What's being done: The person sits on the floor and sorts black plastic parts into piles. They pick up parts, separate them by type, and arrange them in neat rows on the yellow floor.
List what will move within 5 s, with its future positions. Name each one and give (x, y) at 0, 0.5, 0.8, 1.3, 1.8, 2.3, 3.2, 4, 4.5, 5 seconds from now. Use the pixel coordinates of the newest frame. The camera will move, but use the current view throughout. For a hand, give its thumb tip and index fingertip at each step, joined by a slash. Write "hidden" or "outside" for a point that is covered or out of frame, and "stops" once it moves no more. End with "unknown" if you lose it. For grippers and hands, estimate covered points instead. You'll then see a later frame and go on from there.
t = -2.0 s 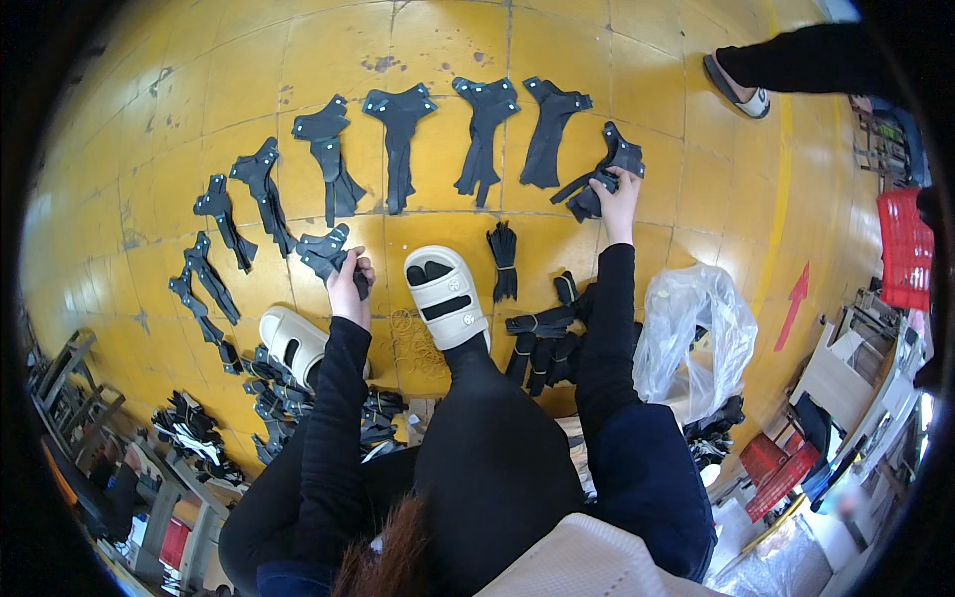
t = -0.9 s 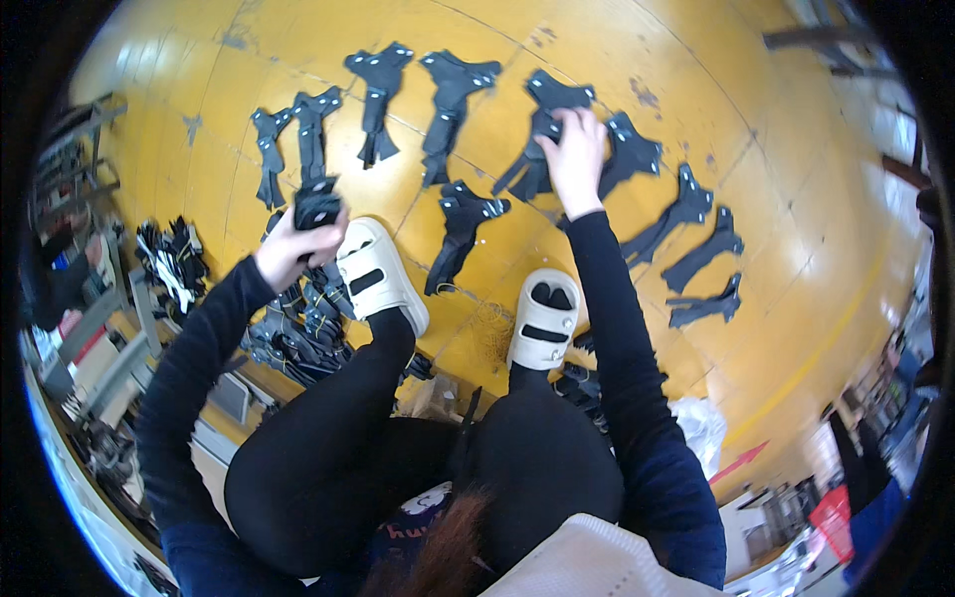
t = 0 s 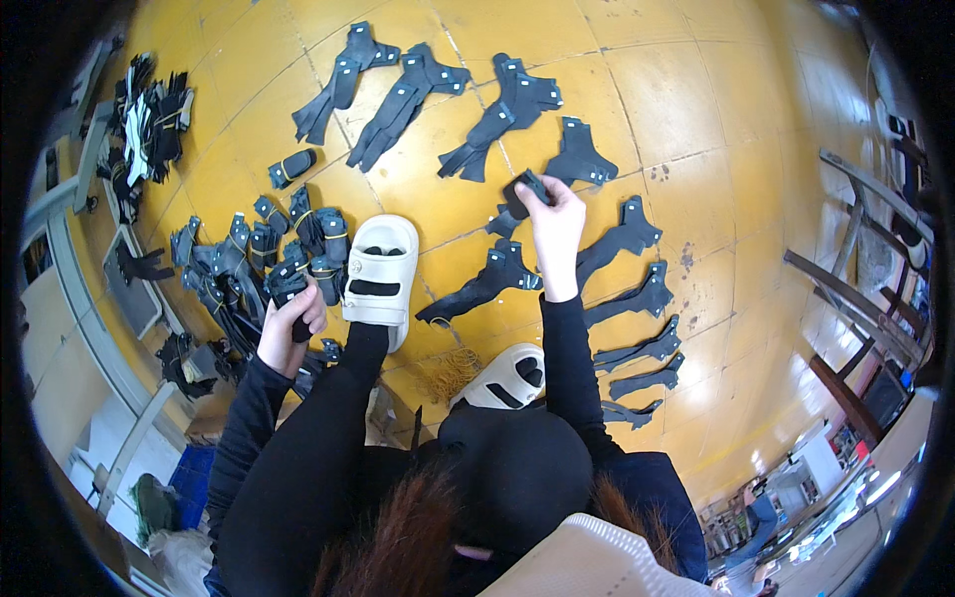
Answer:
stack of small black pieces: (288, 287) (260, 306) (242, 322) (244, 347) (245, 347) (231, 344) (354, 236) (330, 301) (333, 323) (355, 340)
small black piece: (525, 193) (506, 132) (505, 128) (454, 135) (410, 105) (358, 73) (373, 203) hidden hidden hidden
left hand: (310, 283)/(311, 291) (275, 301)/(279, 312) (258, 314)/(263, 320) (254, 338)/(262, 344) (261, 341)/(264, 340) (239, 335)/(247, 336) (380, 269)/(334, 227) (323, 332)/(358, 291) (346, 361)/(365, 325) (356, 370)/(375, 329)
right hand: (522, 187)/(531, 185) (497, 130)/(516, 116) (499, 123)/(520, 108) (453, 125)/(461, 102) (408, 108)/(420, 80) (350, 76)/(357, 43) (359, 219)/(367, 197) (455, 310)/(458, 292) (447, 322)/(451, 319) (338, 383)/(318, 321)

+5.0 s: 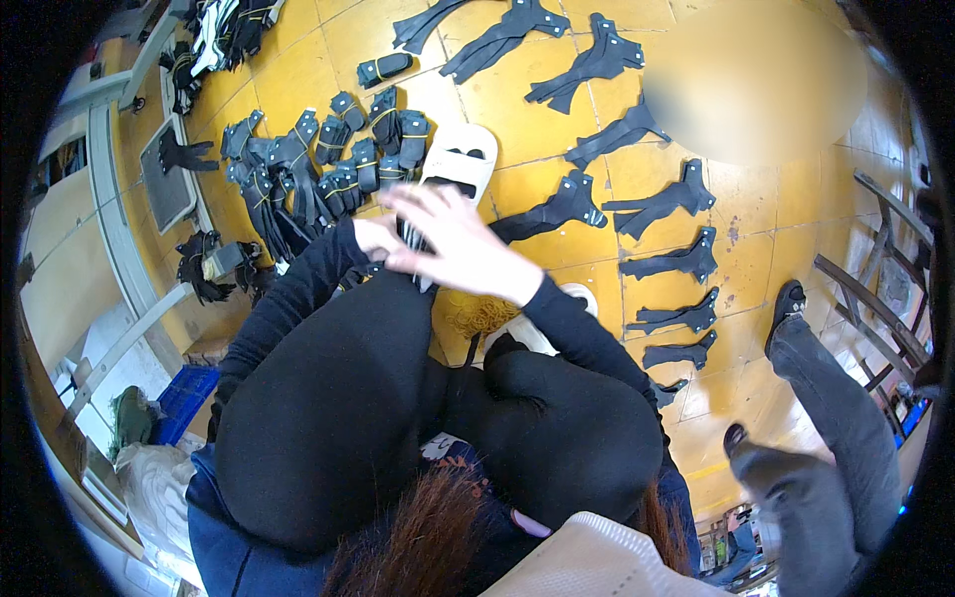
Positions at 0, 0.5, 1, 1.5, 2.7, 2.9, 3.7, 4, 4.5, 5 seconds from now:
stack of small black pieces: (413, 239) (452, 183) (477, 168) (533, 265) (556, 263) stops
stack of black Y-shaped pieces: hidden hidden hidden (645, 121) (659, 124) (671, 124) (706, 305) (711, 283) (708, 310) (738, 312)
black Y-shaped piece: hidden hidden hidden (685, 195) (684, 197) (682, 196) (694, 262) (712, 279) hidden hidden
black Y-shaped piece: hidden hidden hidden (688, 255) (688, 255) (688, 255) (688, 255) (688, 255) (674, 308) (676, 351)
left hand: (411, 265)/(434, 234) (460, 225)/(485, 194) (464, 212)/(486, 196) (449, 157)/(462, 176) (619, 113)/(652, 96) (626, 112)/(643, 103) (659, 297)/(663, 291) (677, 281)/(685, 276) (662, 294)/(682, 283) (685, 293)/(702, 266)
right hand: (395, 267)/(390, 197) (471, 205)/(497, 147) (495, 227)/(549, 135) (543, 263)/(548, 254) (673, 202)/(683, 196) (674, 196)/(685, 190) (678, 266)/(690, 257) (680, 269)/(693, 263) (683, 314)/(698, 318) (682, 357)/(691, 357)

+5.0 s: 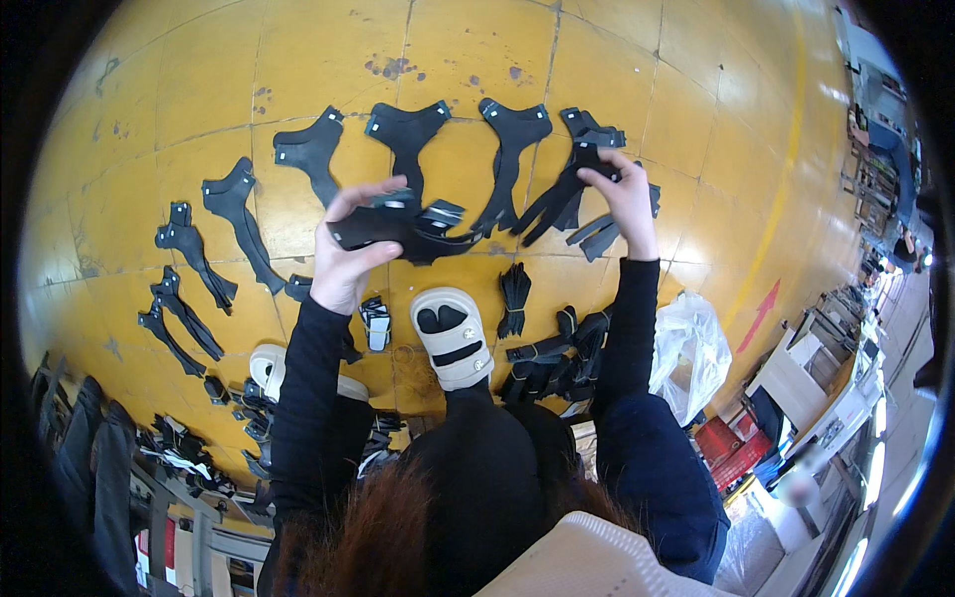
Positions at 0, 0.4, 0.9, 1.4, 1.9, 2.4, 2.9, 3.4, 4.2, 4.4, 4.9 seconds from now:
stack of black Y-shaped pieces: (395, 227) (408, 261) (436, 243) (248, 410) (191, 444) (201, 480) (220, 498) (216, 501) (222, 492) (210, 490) (203, 470)
black Y-shaped piece: (579, 172) (579, 173) (635, 213) (624, 243) (260, 369) hidden hidden hidden hidden hidden hidden
black Y-shaped piece: (594, 134) (599, 140) (641, 208) (630, 242) hidden hidden hidden hidden hidden hidden hidden
black Y-shaped piece: (170, 296) (170, 296) (170, 296) (170, 296) (170, 296) (189, 299) (177, 338) (172, 328) (181, 381) (184, 397) (223, 425)
black Y-shaped piece: (157, 327) (157, 327) (157, 327) (157, 327) (157, 327) (157, 327) (157, 327) (161, 330) (176, 388) (182, 405) (219, 434)
left hand: (399, 249)/(382, 191) (348, 236)/(393, 205) (424, 283)/(440, 239) (288, 433)/(292, 389) (225, 412)/(243, 343) (240, 472)/(236, 434) (248, 492)/(246, 465) (241, 490)/(241, 467) (234, 494)/(232, 467) (214, 477)/(214, 460) (252, 435)/(255, 402)
right hand: (584, 177)/(593, 159) (594, 168)/(599, 154) (646, 224)/(651, 213) (645, 249)/(647, 237) (241, 401)/(239, 379) (191, 291)/(174, 275) (177, 338)/(172, 326) (167, 320)/(160, 310) (181, 342)/(170, 341) (198, 393)/(191, 398) (215, 425)/(197, 412)

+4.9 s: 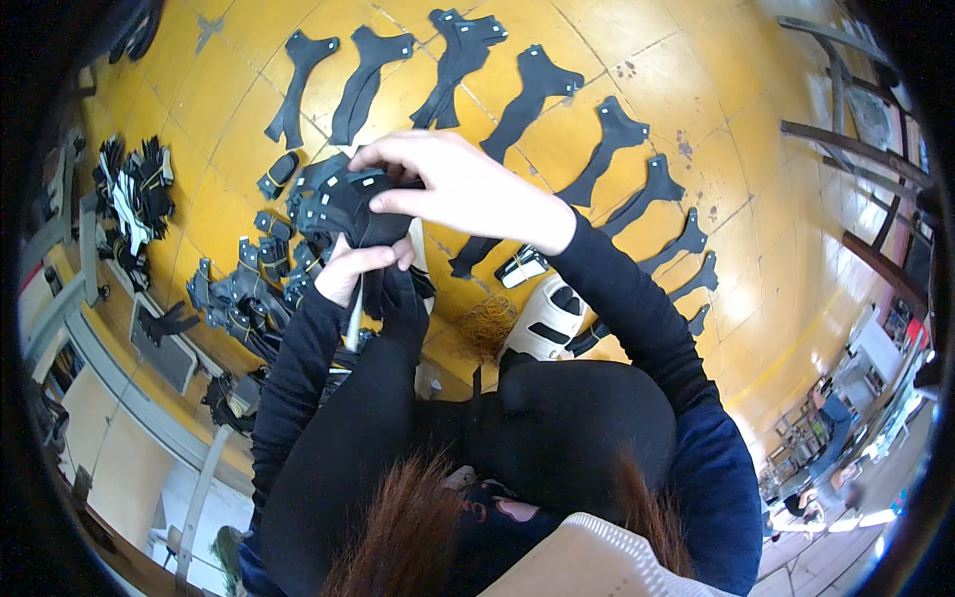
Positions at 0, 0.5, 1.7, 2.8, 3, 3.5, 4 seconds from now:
stack of black Y-shaped pieces: (355, 221) (305, 255) (410, 224) (429, 213) (440, 216) (477, 209) (472, 254)
black Y-shaped piece: (461, 52) (462, 50) (401, 207) hidden hidden hidden hidden
left hand: (386, 249)/(400, 223) (284, 251)/(312, 221) (394, 274)/(422, 215) (463, 257)/(461, 204) (456, 270)/(472, 225) (497, 281)/(493, 203) (498, 321)/(513, 241)
right hand: (382, 197)/(363, 160) (461, 55)/(483, 25) (458, 274)/(485, 207) (460, 227)/(468, 176) (447, 256)/(461, 204) (440, 248)/(494, 152) (452, 316)/(466, 259)

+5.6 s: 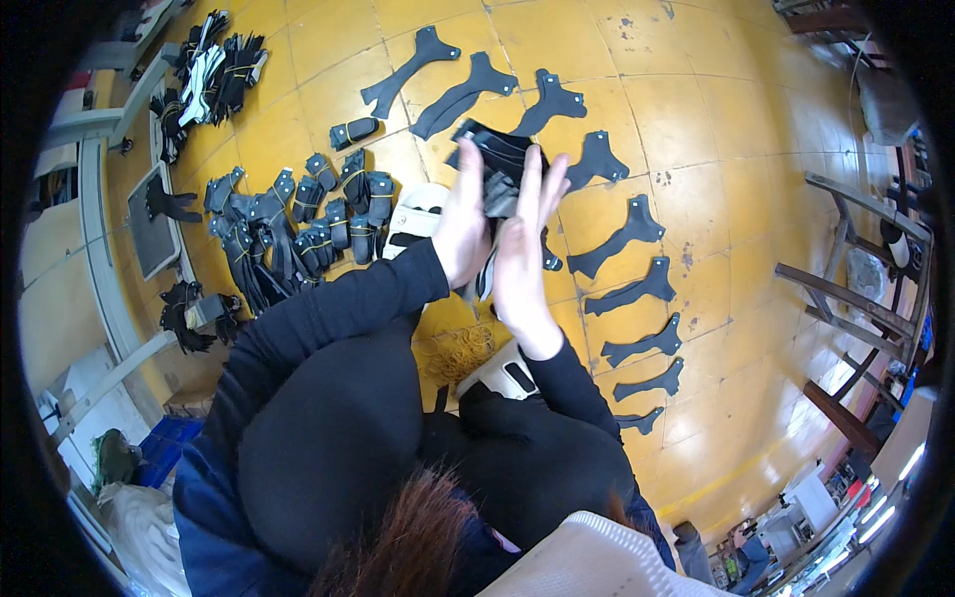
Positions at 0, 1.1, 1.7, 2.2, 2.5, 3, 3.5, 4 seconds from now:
stack of black Y-shaped pieces: (495, 176) (480, 173) (516, 232) (515, 244) (525, 233) (504, 213) (497, 203) (501, 211)
left hand: (456, 141)/(518, 155) (498, 214)/(499, 175) (519, 297)/(539, 208) (506, 316)/(545, 249) (519, 299)/(540, 262) (522, 266)/(536, 224) (517, 273)/(527, 214) (517, 281)/(526, 216)
right hand: (483, 215)/(539, 158) (496, 195)/(511, 165) (495, 264)/(505, 168) (492, 256)/(514, 172) (496, 253)/(535, 165) (578, 203)/(596, 168) (531, 234)/(557, 182) (547, 230)/(545, 210)

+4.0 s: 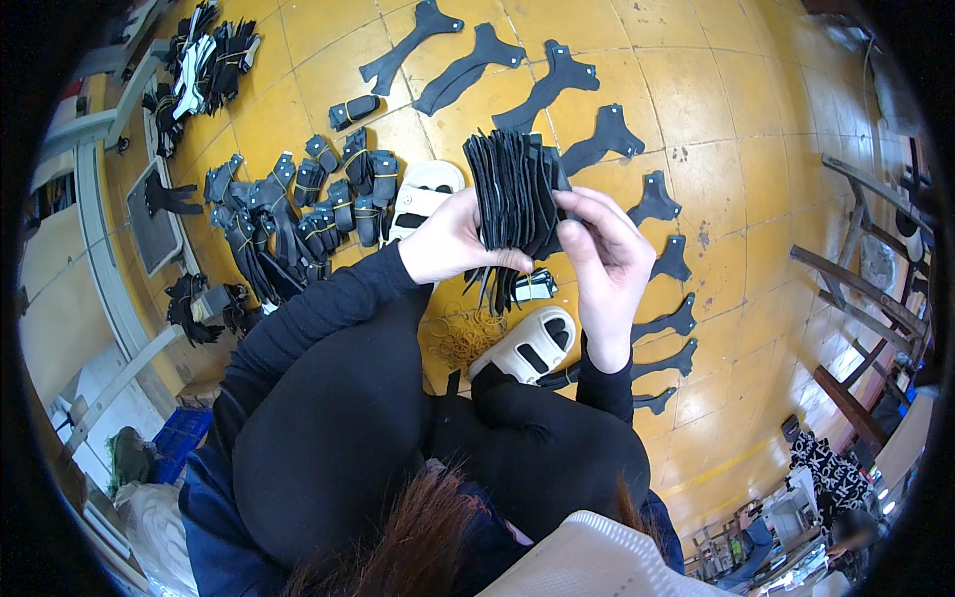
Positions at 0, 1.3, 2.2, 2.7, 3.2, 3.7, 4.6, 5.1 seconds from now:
stack of black Y-shaped pieces: (512, 201) (516, 203) (510, 205) (514, 201) (376, 169) (382, 169) (472, 211) (476, 213)
left hand: (530, 275)/(538, 205) (522, 282)/(534, 215) (528, 283)/(535, 206) (536, 272)/(544, 202) (370, 146)/(402, 110) (348, 139)/(409, 110) (464, 206)/(490, 204) (498, 197)/(506, 201)
right hand: (563, 223)/(560, 201) (553, 219)/(554, 197) (529, 226)/(536, 206) (529, 219)/(550, 175) (476, 322)/(474, 317) (463, 287)/(463, 283) (545, 244)/(574, 174) (488, 332)/(553, 288)

